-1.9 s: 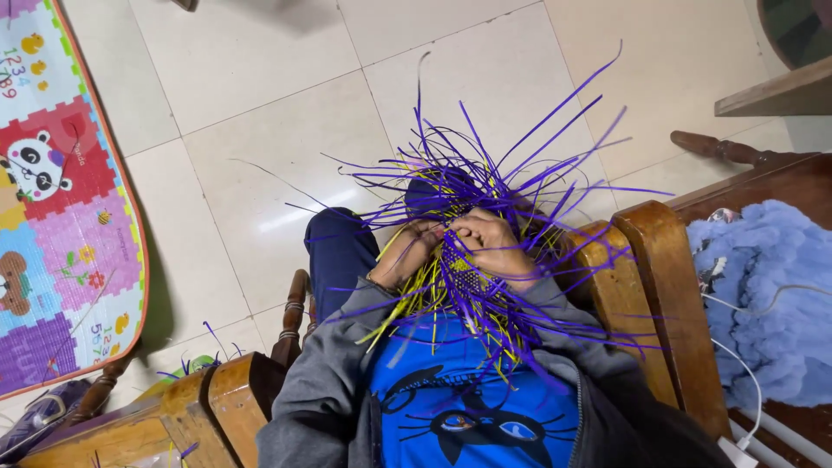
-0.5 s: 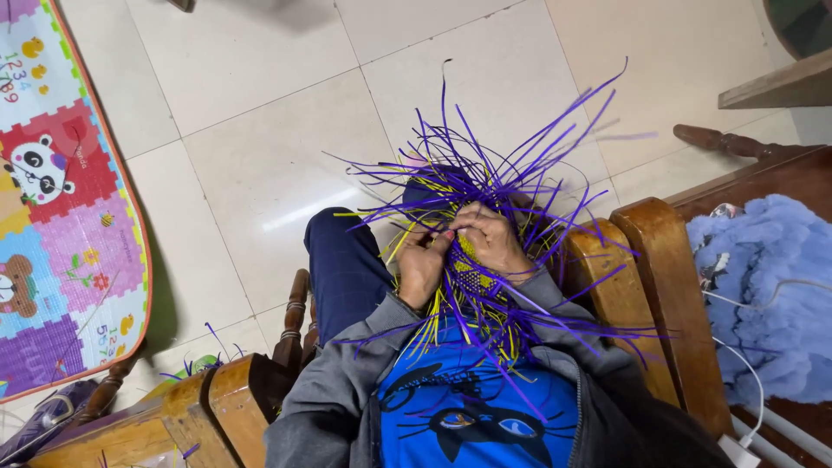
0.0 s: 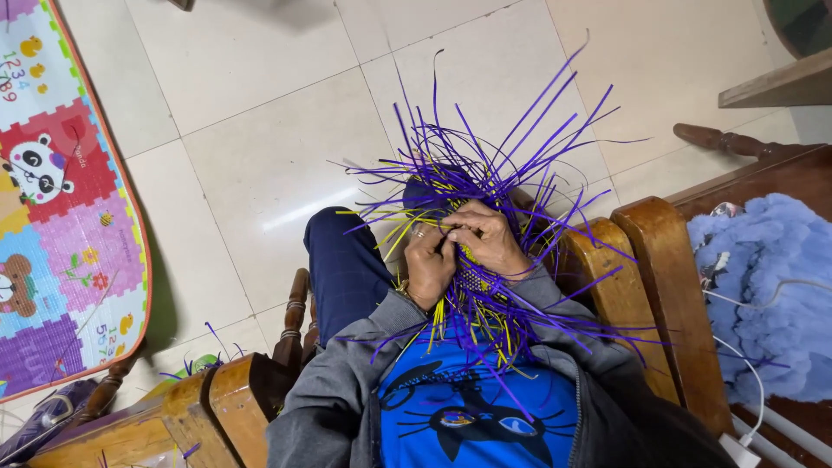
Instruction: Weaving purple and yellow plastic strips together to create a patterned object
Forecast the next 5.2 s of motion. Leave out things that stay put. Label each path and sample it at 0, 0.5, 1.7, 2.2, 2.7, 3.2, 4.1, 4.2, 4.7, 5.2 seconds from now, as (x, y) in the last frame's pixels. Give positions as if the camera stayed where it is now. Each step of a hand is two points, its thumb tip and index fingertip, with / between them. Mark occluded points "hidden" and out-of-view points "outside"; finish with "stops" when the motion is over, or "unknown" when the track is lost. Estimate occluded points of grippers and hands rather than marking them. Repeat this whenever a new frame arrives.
left hand: (450, 235)/(452, 231) (447, 227)/(446, 221) (444, 224)/(447, 221) (442, 221)/(447, 216) (440, 224)/(443, 222) (459, 215)/(457, 223) (444, 225)/(449, 220) (445, 227)/(449, 220) (467, 213)/(460, 219) (436, 222)/(435, 222)
right hand: (449, 230)/(443, 221) (456, 221)/(455, 221) (457, 223)/(454, 214) (455, 223)/(454, 210) (457, 213)/(458, 213) (462, 226)/(464, 232) (451, 231)/(455, 213) (446, 232)/(451, 213) (458, 249)/(460, 247) (437, 244)/(441, 237)

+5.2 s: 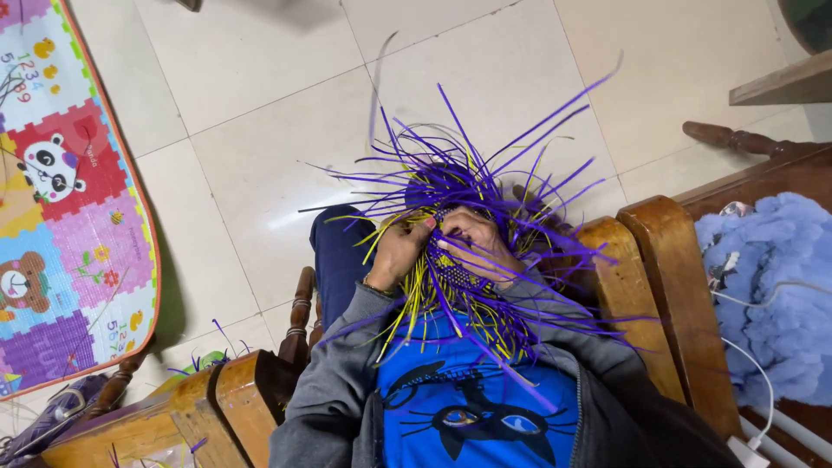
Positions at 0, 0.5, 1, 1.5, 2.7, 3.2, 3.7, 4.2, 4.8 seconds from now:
purple and yellow woven strip piece: (459, 255) (455, 249) (461, 253) (461, 252) (460, 217) (452, 217) (455, 216) stops
left hand: (438, 218)/(437, 218) (423, 244)/(431, 244) (326, 261)/(318, 243) (438, 279)/(435, 260) (419, 208)/(428, 210) (353, 230)/(347, 225) (419, 263)/(425, 268) (418, 263)/(428, 265) (444, 246)/(454, 249)
right hand: (439, 240)/(443, 233) (443, 252)/(437, 254) (449, 253)/(442, 253) (446, 268)/(434, 265) (441, 255)/(455, 249) (441, 227)/(426, 219) (436, 229)/(422, 206) (445, 253)/(438, 248) (444, 250)/(441, 243)

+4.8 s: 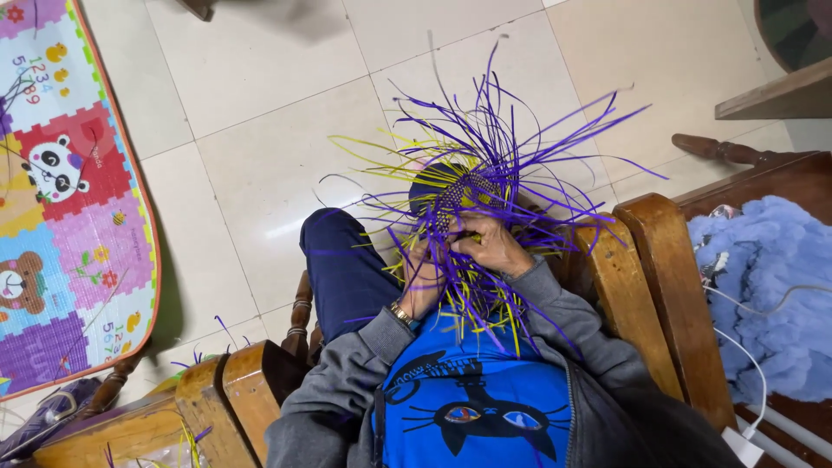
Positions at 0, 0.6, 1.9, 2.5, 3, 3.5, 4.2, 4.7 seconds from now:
left hand: (452, 237)/(462, 242) (438, 242)/(438, 249) (439, 261)/(434, 258) (447, 251)/(445, 255) (409, 220)/(417, 243) (439, 249)/(436, 245) (445, 247)/(452, 248) (447, 249)/(450, 254)
right hand: (451, 245)/(448, 238) (423, 205)/(420, 179) (459, 263)/(450, 249) (455, 256)/(444, 244) (457, 251)/(446, 239) (457, 251)/(447, 238) (459, 248)/(451, 246) (458, 248)/(450, 238)

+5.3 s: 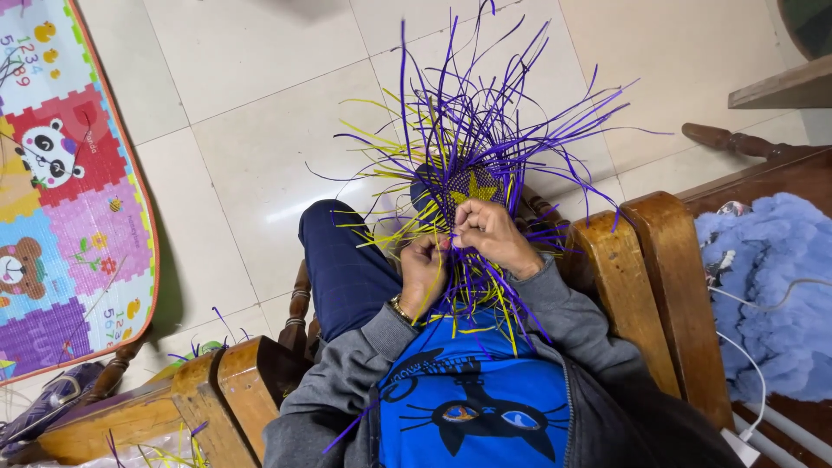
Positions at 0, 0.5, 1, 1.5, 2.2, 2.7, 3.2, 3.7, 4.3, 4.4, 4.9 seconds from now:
left hand: (443, 246)/(451, 243) (447, 237)/(450, 247) (449, 241)/(448, 238) (451, 232)/(447, 230) (446, 236)/(445, 228) (448, 228)/(444, 234) (443, 235)/(450, 237) (441, 231)/(448, 231) (440, 234)/(444, 230) (442, 233)/(446, 226) (447, 234)/(446, 232)
right hand: (461, 240)/(452, 225) (448, 235)/(440, 234) (455, 251)/(452, 251) (456, 245)/(445, 229) (460, 236)/(449, 235) (457, 355)/(440, 341) (453, 222)/(437, 217) (455, 227)/(445, 232) (450, 226)/(442, 222) (449, 228)/(441, 222) (462, 253)/(456, 269)

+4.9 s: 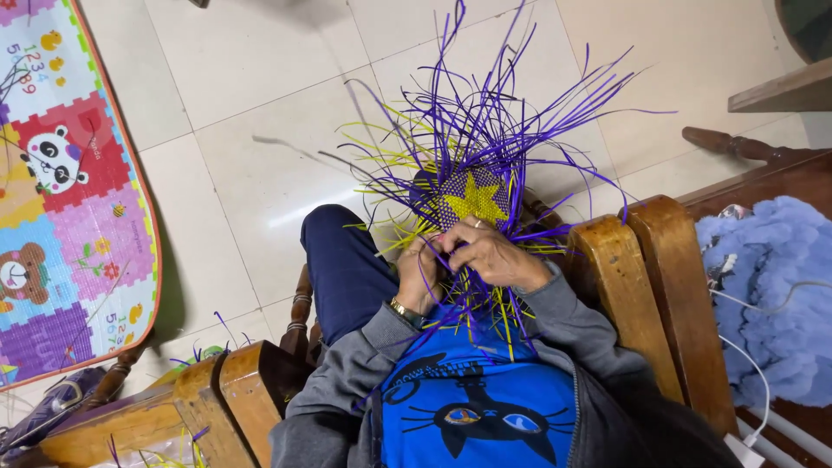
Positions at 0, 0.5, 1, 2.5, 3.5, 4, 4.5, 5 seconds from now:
left hand: (447, 238)/(446, 235) (447, 235)/(442, 235) (442, 237)/(439, 232) (438, 232)/(441, 239) (439, 227)/(433, 225) (433, 217)/(432, 234) (432, 224)/(438, 227) (433, 226)/(438, 227)
right hand: (462, 256)/(455, 272) (450, 230)/(441, 228) (449, 239)/(443, 238) (441, 224)/(436, 231) (444, 231)/(431, 219) (423, 292)/(413, 292) (440, 221)/(428, 212) (443, 215)/(436, 221)

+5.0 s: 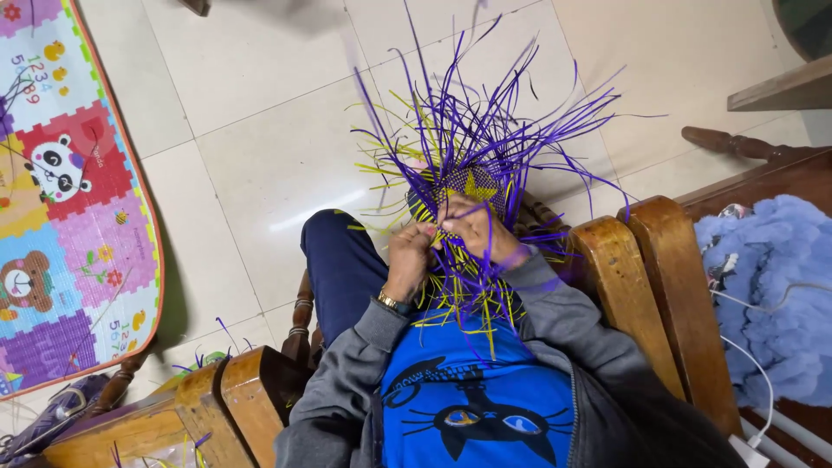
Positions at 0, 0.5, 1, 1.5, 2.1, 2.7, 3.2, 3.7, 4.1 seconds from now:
left hand: (433, 229)/(437, 230) (438, 247)/(439, 252) (433, 238)/(439, 249) (435, 237)/(435, 246) (432, 236)/(441, 237) (444, 232)/(437, 232) (438, 228)/(441, 225) (437, 220)/(433, 230) (449, 225)/(437, 234)
right hand: (442, 218)/(435, 224) (432, 222)/(441, 234) (446, 243)/(442, 247) (446, 230)/(437, 226) (456, 243)/(447, 251) (448, 238)/(439, 224) (447, 241)/(450, 240) (437, 291)/(432, 242) (443, 299)/(445, 269)

